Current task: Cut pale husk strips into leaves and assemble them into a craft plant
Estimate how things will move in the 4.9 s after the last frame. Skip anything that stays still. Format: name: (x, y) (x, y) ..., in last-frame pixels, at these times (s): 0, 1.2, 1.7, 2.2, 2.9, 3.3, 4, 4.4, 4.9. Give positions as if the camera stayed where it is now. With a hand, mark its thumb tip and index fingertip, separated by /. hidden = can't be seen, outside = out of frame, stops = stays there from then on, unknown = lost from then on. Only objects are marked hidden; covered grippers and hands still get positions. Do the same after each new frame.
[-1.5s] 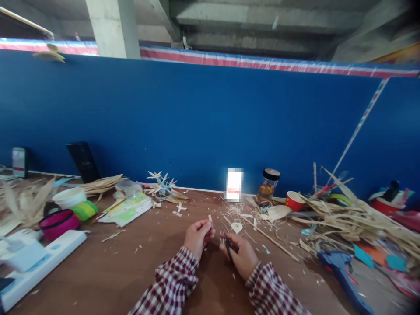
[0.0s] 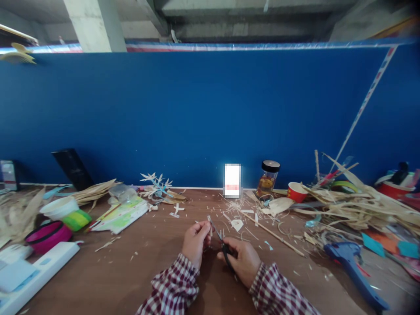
right hand: (220, 254)/(219, 252) (221, 250)/(219, 240) (220, 250)/(218, 242) (219, 253)/(219, 249) (220, 254)/(219, 251) (220, 253)/(217, 249) (220, 253)/(218, 250) (221, 253)/(219, 250) (220, 254)/(217, 247)

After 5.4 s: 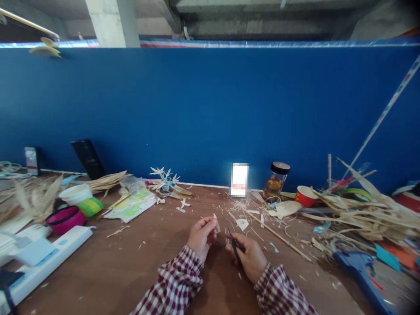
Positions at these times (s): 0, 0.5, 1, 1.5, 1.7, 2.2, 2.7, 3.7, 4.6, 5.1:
right hand: (227, 245)/(224, 237) (225, 249)/(223, 241) (225, 249)/(224, 243) (226, 250)/(224, 244) (227, 251)/(225, 249) (225, 252)/(225, 251) (226, 251)/(223, 246) (225, 249)/(223, 239) (225, 251)/(223, 247) (225, 250)/(223, 246)

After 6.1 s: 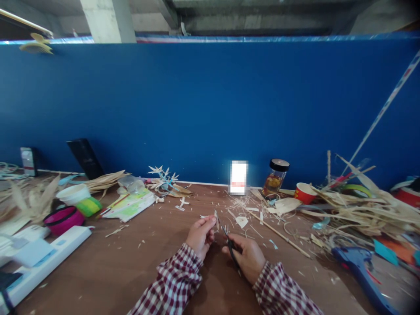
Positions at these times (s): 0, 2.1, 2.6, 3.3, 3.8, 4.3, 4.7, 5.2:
black-handled scissors: (230, 243) (239, 239) (240, 236) (239, 233) (238, 231) (238, 232) (239, 233) (235, 237)
pale husk strip: (216, 216) (204, 218) stops
pale husk strip: (182, 202) (182, 202) (182, 202) (182, 202) (182, 202) (187, 201) (223, 218) (219, 219)
left hand: (216, 218)/(216, 218) (211, 232)/(216, 223) (193, 233)/(199, 229) (171, 213)/(173, 211) (183, 201)/(182, 204) (188, 202)/(188, 203) (224, 215)/(224, 217) (221, 221)/(218, 218)
right hand: (227, 247)/(222, 244) (230, 244)/(229, 223) (231, 243)/(232, 228) (236, 234)/(239, 216) (232, 233)/(234, 219) (232, 233)/(233, 220) (233, 235)/(233, 221) (229, 240)/(231, 224)

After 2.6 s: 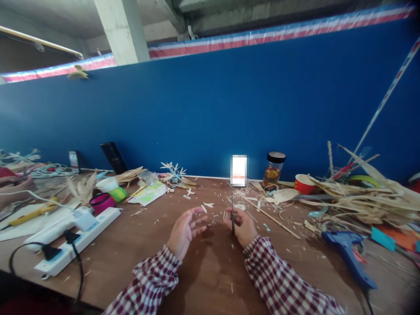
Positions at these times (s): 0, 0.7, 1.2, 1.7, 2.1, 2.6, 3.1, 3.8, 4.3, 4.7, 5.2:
pale husk strip: (189, 192) (189, 192) (189, 192) (192, 191) (221, 203) (217, 203) (212, 201) (214, 200) stops
left hand: (193, 211)/(199, 209) (179, 199)/(180, 199) (189, 191)/(189, 194) (193, 192)/(193, 192) (222, 201)/(222, 203) (218, 204)/(217, 203) (215, 202)/(213, 203) (215, 203)/(214, 203) (216, 202)/(216, 204) stops
right hand: (224, 220)/(227, 211) (230, 216)/(234, 201) (228, 215)/(231, 205) (227, 215)/(230, 206) (228, 216)/(229, 206) (225, 220)/(227, 209) stops

